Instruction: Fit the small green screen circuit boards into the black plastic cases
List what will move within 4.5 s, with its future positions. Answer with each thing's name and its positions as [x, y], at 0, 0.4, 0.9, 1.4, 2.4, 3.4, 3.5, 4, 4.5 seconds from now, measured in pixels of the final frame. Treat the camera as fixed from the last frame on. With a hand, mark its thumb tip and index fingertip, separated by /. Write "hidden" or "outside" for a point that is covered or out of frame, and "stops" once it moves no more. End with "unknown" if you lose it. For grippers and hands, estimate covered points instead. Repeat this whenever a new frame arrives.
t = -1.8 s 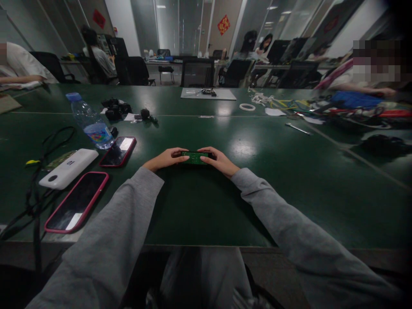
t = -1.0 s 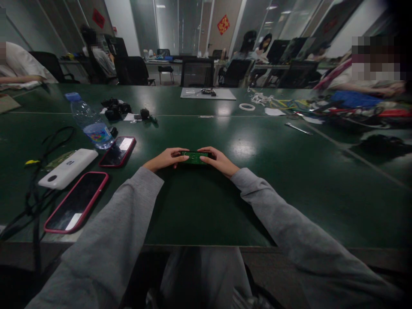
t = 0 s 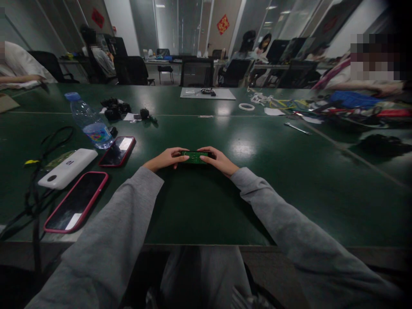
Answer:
left hand: [189, 158]/[190, 152] [188, 160]/[190, 152] [188, 161]/[189, 152] [188, 159]/[190, 151] [188, 159]/[190, 151] [185, 152]/[185, 145] stops
right hand: [201, 158]/[198, 151] [201, 158]/[198, 151] [202, 158]/[199, 151] [202, 158]/[198, 151] [201, 160]/[199, 150] [202, 162]/[204, 144] [203, 161]/[203, 145] [203, 164]/[196, 148] [200, 163]/[203, 144]

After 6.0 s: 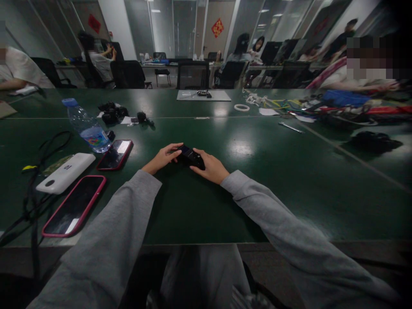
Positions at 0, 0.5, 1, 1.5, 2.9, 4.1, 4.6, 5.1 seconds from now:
black plastic case: [191, 157] [191, 158] [191, 154] [203, 149] [204, 149] [235, 146] [275, 158] [386, 189]
left hand: [181, 152]/[183, 144] [181, 153]/[183, 144] [180, 154]/[180, 142] [180, 161]/[182, 147] stops
right hand: [192, 168]/[193, 149] [192, 167]/[193, 150] [194, 164]/[196, 146] [203, 155]/[207, 142] [209, 148]/[210, 147] [237, 152]/[245, 141] unknown

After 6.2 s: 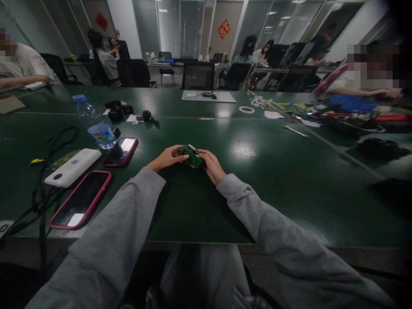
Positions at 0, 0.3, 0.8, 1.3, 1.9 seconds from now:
left hand: [187, 157]/[188, 148] [188, 158]/[187, 149] [188, 152]/[185, 153] [191, 155]/[190, 153] [191, 154]/[185, 157]
right hand: [199, 154]/[197, 151] [201, 149]/[195, 152] [189, 162]/[194, 153] [195, 154]/[196, 153] [196, 155]/[195, 154]

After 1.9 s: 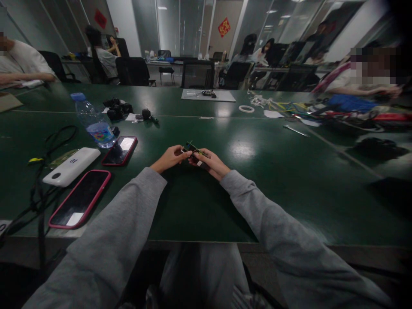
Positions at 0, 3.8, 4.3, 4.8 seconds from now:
black plastic case: [393, 194] hidden hidden [312, 158]
green screen circuit board: [195, 152] hidden hidden [316, 154]

